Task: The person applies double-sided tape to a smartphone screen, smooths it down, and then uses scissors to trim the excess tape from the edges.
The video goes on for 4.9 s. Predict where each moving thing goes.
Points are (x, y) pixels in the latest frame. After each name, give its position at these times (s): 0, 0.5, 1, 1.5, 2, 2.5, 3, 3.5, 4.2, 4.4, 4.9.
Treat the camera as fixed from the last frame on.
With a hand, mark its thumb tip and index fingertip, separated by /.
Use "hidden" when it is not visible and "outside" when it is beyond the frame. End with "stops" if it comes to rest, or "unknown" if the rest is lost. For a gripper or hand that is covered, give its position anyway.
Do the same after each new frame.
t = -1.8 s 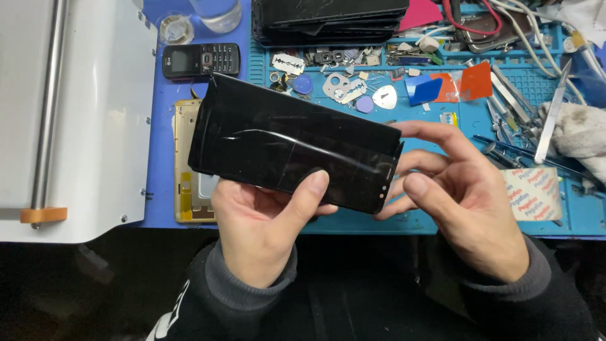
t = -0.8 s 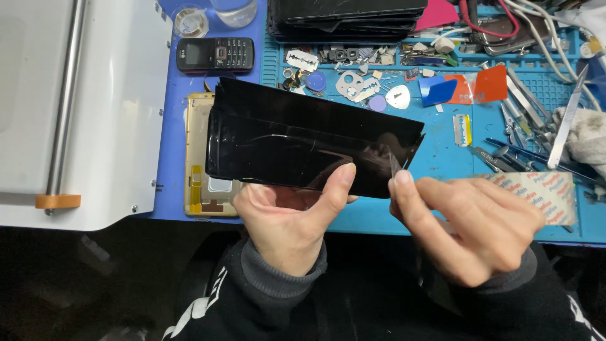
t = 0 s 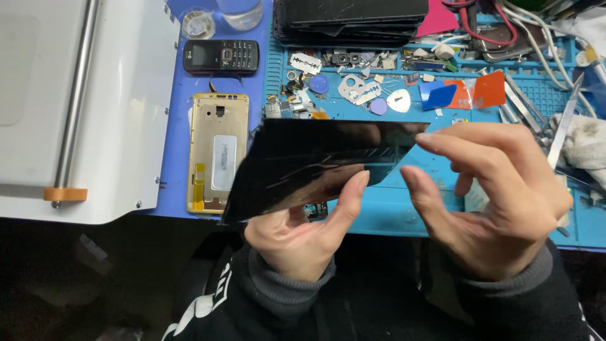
black smartphone screen: (317, 163) (322, 159) (318, 159) (314, 159) (337, 172) (333, 175) (310, 155) (337, 155) (341, 159) (340, 156) (350, 150)
left hand: (363, 182)/(346, 168) (365, 178)/(349, 166) (363, 180)/(343, 168) (359, 179)/(342, 163) (369, 180)/(343, 172) (376, 185)/(367, 168) (358, 178)/(341, 166) (369, 179)/(359, 163) (373, 181)/(360, 162) (373, 179)/(364, 166) (376, 174)/(370, 162)
right hand: (406, 160)/(432, 135) (400, 163)/(418, 152) (394, 166)/(399, 170) (402, 170)/(476, 142) (392, 156)/(410, 150) (385, 167)/(406, 160) (442, 187)/(461, 174) (391, 155)/(402, 142) (390, 165)/(399, 162) (389, 168)/(394, 167) (417, 164)/(447, 152)

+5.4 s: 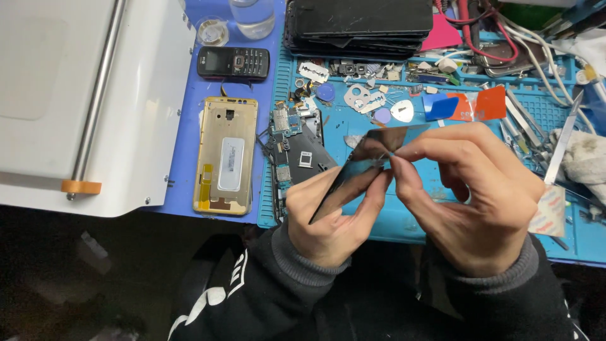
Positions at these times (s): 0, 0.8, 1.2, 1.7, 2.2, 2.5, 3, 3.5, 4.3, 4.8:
black smartphone screen: (365, 163) (366, 163) (364, 157) (370, 160) (370, 166) (371, 159) (379, 143) (372, 151) (384, 156) (391, 143)
left hand: (379, 178)/(377, 172) (376, 184)/(372, 173) (378, 171)/(373, 159) (382, 176)/(377, 171) (378, 186)/(375, 176) (377, 189)/(369, 178) (393, 197)/(377, 162) (374, 178)/(376, 192) (379, 193)/(379, 133) (385, 175)/(392, 165)
right hand: (399, 163)/(410, 153) (384, 184)/(394, 170) (410, 168)/(431, 162) (396, 166)/(404, 154) (383, 176)/(391, 167) (382, 169)/(387, 171) (403, 159)/(417, 149) (396, 158)/(404, 158) (392, 165)/(407, 155) (402, 155)/(414, 150)

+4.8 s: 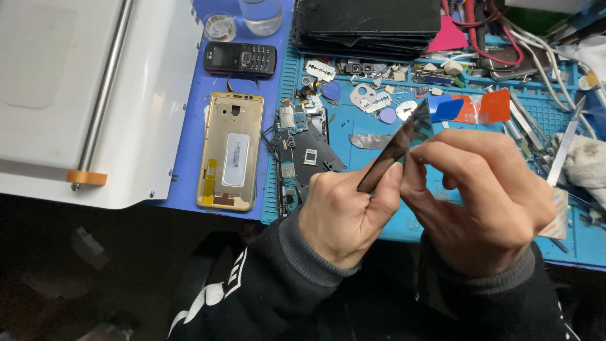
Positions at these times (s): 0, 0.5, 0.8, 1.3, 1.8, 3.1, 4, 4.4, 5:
black smartphone screen: (400, 144) (397, 144) (395, 142) (394, 142) (381, 131) (362, 140) (378, 151) (399, 158) (402, 162)
left hand: (393, 175)/(400, 165) (392, 177)/(394, 181) (392, 176)/(398, 171) (388, 174)/(386, 192) (366, 159)/(374, 151) (326, 185)/(350, 213) (365, 205)/(392, 177) (394, 224)/(397, 173) (389, 235)/(445, 143)
right hand: (410, 156)/(423, 151) (402, 160)/(413, 152) (397, 163)/(412, 156) (398, 163)/(413, 156) (481, 156)/(500, 152) (416, 187)/(433, 193) (390, 182)/(519, 69) (376, 217)/(507, 63) (361, 217)/(509, 58)

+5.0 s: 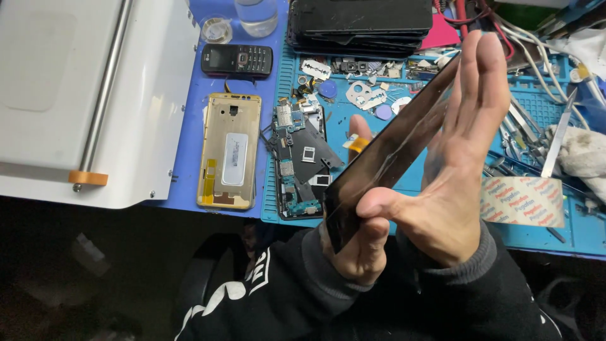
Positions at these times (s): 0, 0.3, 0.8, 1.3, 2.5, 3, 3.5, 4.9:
black smartphone screen: (390, 152) (390, 147) (381, 147) (362, 157) (334, 133) (336, 131) (370, 156) (391, 176)
left hand: (378, 222)/(431, 133) (362, 212)/(375, 157) (370, 208)/(385, 157) (347, 218)/(364, 173) (274, 149)/(340, 149) (275, 146)/(340, 146) (337, 163)/(350, 209) (365, 175)/(356, 214)
right hand: (352, 208)/(490, 47) (352, 195)/(479, 46) (372, 157)/(461, 48) (463, 96)/(488, 55) (416, 146)/(422, 105) (406, 171)/(436, 79) (374, 182)/(392, 96) (419, 125)/(394, 108)

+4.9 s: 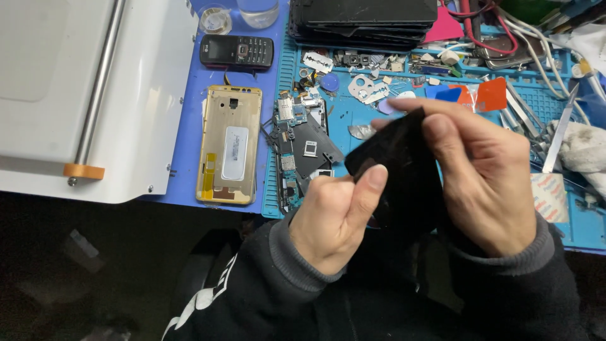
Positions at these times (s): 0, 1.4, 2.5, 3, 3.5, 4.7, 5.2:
black smartphone screen: (400, 175) (358, 147) (336, 161) (328, 158) (322, 160) (340, 157) (318, 140)
small metal scissors: hidden hidden hidden hidden hidden outside (601, 251)
left hand: (372, 175)/(362, 214) (304, 130)/(303, 158) (379, 172)/(384, 150) (357, 178)/(354, 147) (362, 182)/(368, 161) (386, 173)/(390, 149) (351, 150)/(376, 143)
right hand: (431, 124)/(404, 104) (430, 190)/(471, 131) outside outside (581, 141)/(590, 135) outside (588, 254)/(581, 202)

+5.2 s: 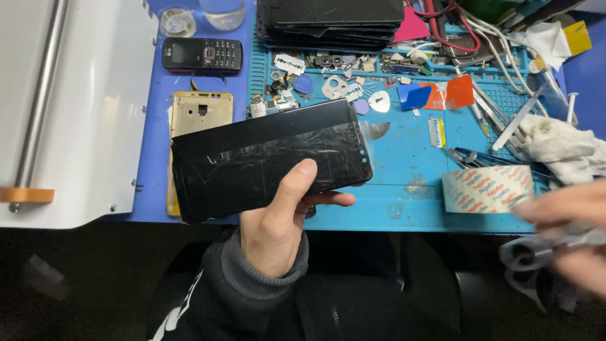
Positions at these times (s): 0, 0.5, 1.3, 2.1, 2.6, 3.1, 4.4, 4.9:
black smartphone screen: (272, 161) (254, 165) (278, 187) (293, 190) (295, 192) (303, 192) (294, 188) (303, 193)
small metal scissors: (542, 248) (368, 200) (400, 229) (398, 226) (401, 228) (412, 233) (421, 233) (429, 240)
left hand: (306, 170)/(332, 160) (293, 165)/(323, 144) (326, 194)/(343, 165) (344, 205)/(335, 177) (341, 207)/(335, 178) (341, 205)/(379, 186) (344, 206)/(343, 170) (352, 211)/(359, 176)
right hand: (531, 251)/(523, 203) (391, 223)/(375, 183) (377, 257)/(392, 234) (378, 251)/(390, 219) (378, 252)/(395, 221) (388, 268)/(384, 227) (403, 269)/(400, 237) (410, 273)/(403, 237)

